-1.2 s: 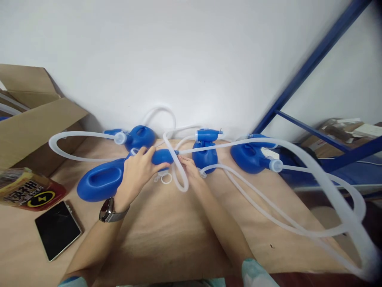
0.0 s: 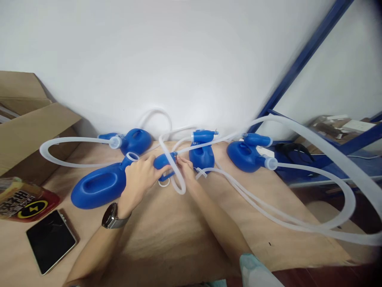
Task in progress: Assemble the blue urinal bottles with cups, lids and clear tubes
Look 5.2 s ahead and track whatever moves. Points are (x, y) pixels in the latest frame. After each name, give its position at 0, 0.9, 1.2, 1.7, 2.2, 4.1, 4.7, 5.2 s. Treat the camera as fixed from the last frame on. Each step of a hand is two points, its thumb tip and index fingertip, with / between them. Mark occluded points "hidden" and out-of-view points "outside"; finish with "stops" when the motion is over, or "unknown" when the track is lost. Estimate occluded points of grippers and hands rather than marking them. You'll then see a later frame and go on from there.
small blue cup with handle and spout: (163, 161) (156, 172) (149, 174) (136, 181) (147, 200) (137, 207) stops
large blue urinal bottle: (99, 185) (99, 185) (99, 185) (99, 185) (99, 185) (108, 184) (108, 191) (107, 211)
long clear tube with cap: (358, 175) (295, 215) (282, 226) (290, 198) (236, 236) (215, 250) (323, 272) (323, 272)
left hand: (170, 164)/(152, 162) (162, 168)/(152, 177) (151, 164)/(151, 178) (144, 186)/(134, 176) (146, 196)/(143, 186) (124, 175)/(116, 164) (122, 181)/(118, 168) (118, 208)/(110, 179)
right hand: (174, 155)/(175, 159) (183, 144)/(181, 149) (175, 145)/(173, 150) (182, 136)/(175, 146) (183, 159)/(185, 170) (207, 144)/(204, 147) (161, 196)/(156, 198) (163, 182)/(155, 180)

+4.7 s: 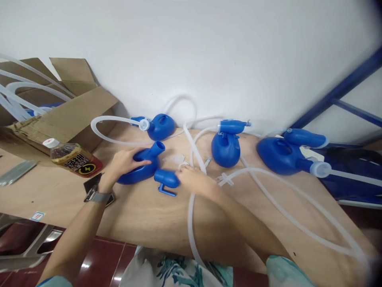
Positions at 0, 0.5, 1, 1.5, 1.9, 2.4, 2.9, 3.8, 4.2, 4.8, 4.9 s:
small blue cup with handle and spout: (168, 179) (168, 179) (168, 179) (168, 179) (168, 179) (168, 179) (168, 179) (168, 179) (174, 178) (177, 189) (181, 192)
large blue urinal bottle: (137, 166) (137, 182) (164, 237) (168, 265) (167, 263) (171, 261) (151, 208) (133, 161) stops
small white ring: (184, 167) (184, 167) (184, 167) (184, 167) (184, 167) (184, 167) (184, 167) (183, 175) (184, 171) (192, 174) (193, 179)
white bottle neck ring: hidden hidden (193, 186) (193, 192) (193, 198) (199, 190) (209, 213) (156, 137) stops
left hand: (149, 160)/(146, 148) (147, 181)/(141, 156) (174, 215)/(176, 191) (171, 221)/(178, 207) (169, 222)/(177, 211) (176, 218)/(183, 209) unknown
right hand: (181, 180)/(176, 181) (183, 167)/(176, 164) (184, 200)/(173, 184) (185, 221)/(180, 185) (186, 203)/(180, 190) (222, 181)/(181, 173) (200, 194)/(162, 206) (180, 176)/(181, 173) (183, 172)/(182, 168) (196, 172)/(185, 170) (198, 175)/(183, 171)

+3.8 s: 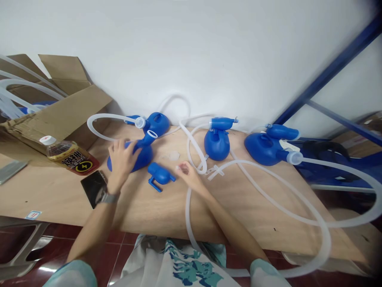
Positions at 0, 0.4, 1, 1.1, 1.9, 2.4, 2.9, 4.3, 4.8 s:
small blue cup with handle and spout: (160, 174) (170, 169) (175, 175) (178, 177) (169, 176) (158, 170) (167, 160) (195, 147) (194, 150)
small white ring: (178, 169) (179, 165) (187, 166) (188, 169) (178, 173) (171, 165) (179, 152) hidden hidden
small translucent lid with strap: (174, 156) (174, 156) (174, 156) (174, 156) (174, 156) (174, 156) (183, 150) (210, 155) (211, 160)
left hand: (143, 150)/(139, 146) (174, 179)/(172, 164) (175, 184)/(176, 171) (176, 186)/(179, 172) (168, 183)/(171, 169) (157, 178)/(150, 165) (163, 172)/(157, 158) (184, 168)/(195, 156) (184, 171)/(197, 159)
right hand: (176, 169)/(177, 167) (178, 165)/(178, 162) (190, 163)/(180, 163) (192, 165)/(179, 163) (182, 174)/(178, 160) (172, 159)/(172, 147) (184, 157)/(181, 150) (205, 138)/(199, 143) (206, 147)/(195, 137)

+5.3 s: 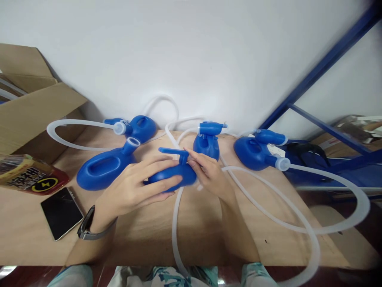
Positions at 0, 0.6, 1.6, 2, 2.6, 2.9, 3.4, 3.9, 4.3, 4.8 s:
small blue cup with handle and spout: (173, 176) (179, 170) (142, 193) (147, 186) (145, 189) stops
large blue urinal bottle: (103, 169) (103, 169) (103, 169) (103, 169) (108, 171) (117, 174) stops
long clear tube with cap: (315, 257) (315, 257) (315, 257) (315, 257) (312, 228) (295, 227) (269, 216) (273, 214) (263, 223) (263, 218)
small white ring: hidden hidden (161, 190) (161, 182) (161, 182) (161, 182) (161, 182) (161, 182) (161, 182) hidden
small translucent lid with strap: (196, 174) (200, 165) (163, 189) (163, 181) stops
white bottle neck ring: (133, 141) (133, 141) (133, 141) (133, 141) (134, 143) (146, 152) (151, 153) (151, 152) (149, 153) hidden
left hand: (169, 191)/(180, 178) (172, 185)/(188, 181) (145, 200)/(144, 182) (147, 191)/(144, 179) (134, 155)/(125, 151) (142, 163)/(137, 153) (145, 165)/(140, 156) (145, 164)/(141, 156) (146, 164)/(140, 155) (143, 162)/(141, 154)
right hand: (190, 161)/(179, 145) (195, 156)/(187, 148) (198, 178)/(188, 170) (188, 203)/(183, 191) (219, 177)/(220, 165) (182, 176)/(177, 153) (158, 151)/(153, 134) (161, 149)/(157, 133) (139, 165)/(144, 139) (140, 160)/(143, 140)

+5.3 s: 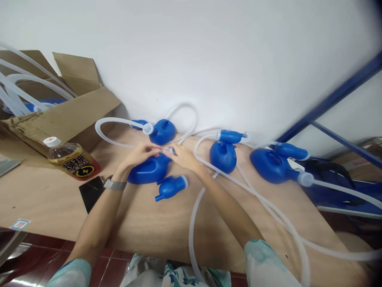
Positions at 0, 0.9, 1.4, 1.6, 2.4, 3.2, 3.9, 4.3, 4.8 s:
small blue cup with handle and spout: (172, 187) (172, 187) (172, 187) (172, 187) (172, 187) (179, 197) (191, 134) (185, 127) (202, 144)
large blue urinal bottle: (147, 167) (147, 168) (148, 167) (148, 166) (149, 166) (159, 161) stops
long clear tube with cap: (301, 251) (288, 232) (285, 229) (285, 228) (294, 244) outside (302, 244) (278, 226) (262, 224)
small translucent lid with strap: (186, 181) (186, 181) (186, 181) (186, 181) (186, 181) (188, 193) (165, 126) (158, 121) (177, 140)
left hand: (161, 149)/(162, 149) (164, 158)/(162, 158) (164, 157)/(163, 159) (164, 155)/(163, 156) (162, 152)/(161, 149) (175, 204)/(174, 190) (189, 138)/(176, 119) (185, 136)/(170, 116) (196, 156)/(186, 131)
right hand: (163, 153)/(167, 149) (165, 151)/(163, 154) (165, 153)/(164, 155) (165, 153)/(163, 156) (164, 153)/(164, 149) (231, 205)/(225, 194) (238, 165)/(227, 164) (232, 161)/(223, 157) (240, 155)/(228, 162)

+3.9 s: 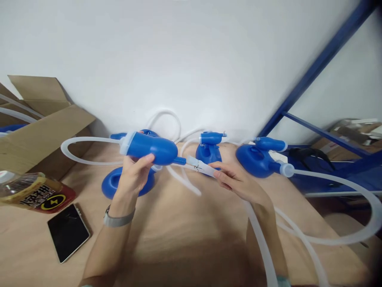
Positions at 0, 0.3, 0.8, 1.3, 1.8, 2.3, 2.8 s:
small blue cup with handle and spout: (152, 149) (136, 146) (168, 158) (168, 162) (173, 160) (171, 160) (173, 167)
long clear tube with cap: (269, 263) (250, 249) (232, 249) (300, 245) (297, 246) (291, 236) (284, 227)
small translucent lid with strap: (125, 143) (107, 142) (144, 156) (144, 159) (149, 159) (146, 161) (146, 175)
left hand: (155, 151)/(143, 132) (146, 151)/(132, 131) (168, 169)/(156, 143) (162, 169)/(157, 142) (165, 155)/(155, 144) (164, 157)/(154, 149) (179, 185)/(155, 159)
right hand: (211, 172)/(204, 170) (206, 168)/(200, 164) (212, 161)/(204, 169) (204, 169)/(205, 179) (209, 170)/(201, 166) (209, 167)/(201, 158) (212, 175)/(205, 159)

